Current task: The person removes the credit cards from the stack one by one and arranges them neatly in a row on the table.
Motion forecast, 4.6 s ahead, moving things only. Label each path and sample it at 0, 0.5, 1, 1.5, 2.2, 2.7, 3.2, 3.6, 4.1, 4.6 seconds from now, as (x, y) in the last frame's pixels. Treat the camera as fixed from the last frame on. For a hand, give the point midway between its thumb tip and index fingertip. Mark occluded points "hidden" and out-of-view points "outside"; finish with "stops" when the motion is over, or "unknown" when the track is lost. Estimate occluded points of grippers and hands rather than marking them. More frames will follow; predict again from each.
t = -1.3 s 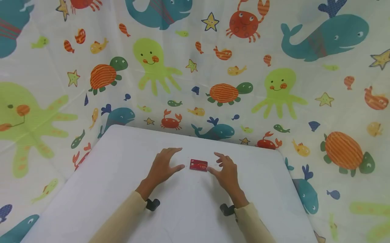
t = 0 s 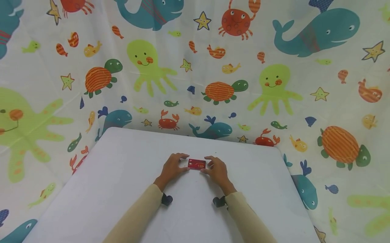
red VIP card: (197, 164) (197, 164) (197, 164) (195, 162) (186, 165) (178, 169) (170, 173) (166, 175) (162, 176) (161, 178)
left hand: (185, 162) (188, 163) (188, 163) (185, 162) (175, 165) (166, 169) (159, 172) (153, 174) (149, 175) (147, 176)
right hand: (199, 164) (199, 165) (198, 165) (197, 163) (188, 166) (179, 169) (172, 173) (167, 175) (162, 177) (160, 177)

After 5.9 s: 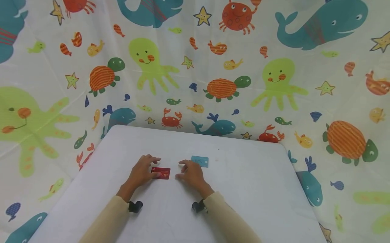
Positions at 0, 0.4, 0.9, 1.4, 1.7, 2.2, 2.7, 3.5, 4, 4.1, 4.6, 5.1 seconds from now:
light teal card: (200, 161) (200, 161) (200, 161) (200, 161) (200, 161) (198, 161) (199, 161) (199, 160) (196, 160) (195, 161) (192, 163) (188, 166)
left hand: (157, 167) (166, 165) (174, 163) (180, 162) (183, 162) (188, 161) (192, 160) (192, 160) (188, 161) (187, 161) (184, 163) (179, 166)
right hand: (174, 170) (181, 167) (190, 165) (195, 163) (197, 163) (201, 162) (202, 162) (202, 161) (199, 161) (198, 161) (195, 164) (191, 167)

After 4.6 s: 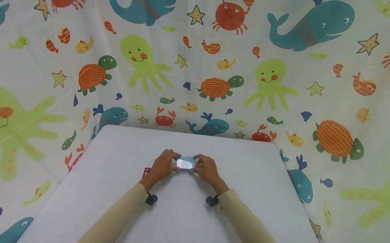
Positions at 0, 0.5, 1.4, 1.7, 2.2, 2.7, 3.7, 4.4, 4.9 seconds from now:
light teal card: (186, 163) (181, 166) (175, 172) (174, 173) (174, 173) (174, 174) (178, 173) stops
left hand: (177, 163) (173, 167) (167, 173) (166, 173) (166, 174) (166, 174) (175, 165) (182, 161) (184, 160)
right hand: (188, 164) (184, 167) (178, 173) (178, 174) (178, 174) (178, 174) (189, 165) (194, 162) (196, 161)

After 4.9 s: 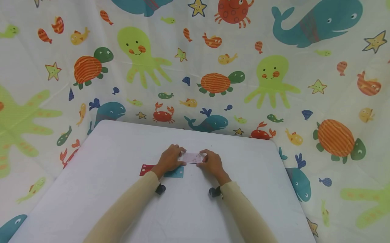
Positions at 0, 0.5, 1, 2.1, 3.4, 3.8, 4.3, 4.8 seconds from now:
pale pink card: (192, 158) (192, 158) (192, 157) (194, 157) (196, 166) (197, 168) (200, 169) (201, 170)
left hand: (183, 158) (184, 158) (184, 156) (186, 157) (188, 167) (189, 170) (192, 171) (194, 171)
right hand: (195, 158) (194, 159) (195, 158) (196, 158) (198, 167) (199, 169) (202, 171) (204, 171)

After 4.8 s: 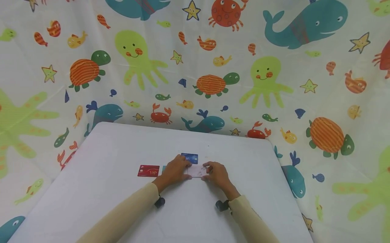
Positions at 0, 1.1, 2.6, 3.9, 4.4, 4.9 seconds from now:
dark blue VIP card: (190, 159) (190, 159) (189, 158) (195, 155) (198, 158) (202, 161)
left hand: (189, 172) (182, 161) (182, 157) (188, 155) (191, 157) (195, 161)
right hand: (199, 172) (194, 161) (192, 158) (196, 157) (200, 159) (204, 162)

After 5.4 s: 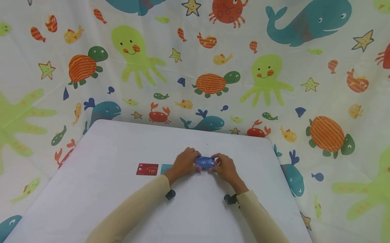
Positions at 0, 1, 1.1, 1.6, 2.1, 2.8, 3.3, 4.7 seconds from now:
dark blue VIP card: (205, 162) (211, 165) (211, 166) (213, 166) (215, 167) (217, 170) stops
left hand: (198, 162) (201, 166) (201, 166) (203, 165) (205, 166) (207, 169) (209, 170) (197, 163)
right hand: (207, 163) (213, 166) (213, 167) (215, 167) (218, 168) (220, 171) (222, 172) (212, 164)

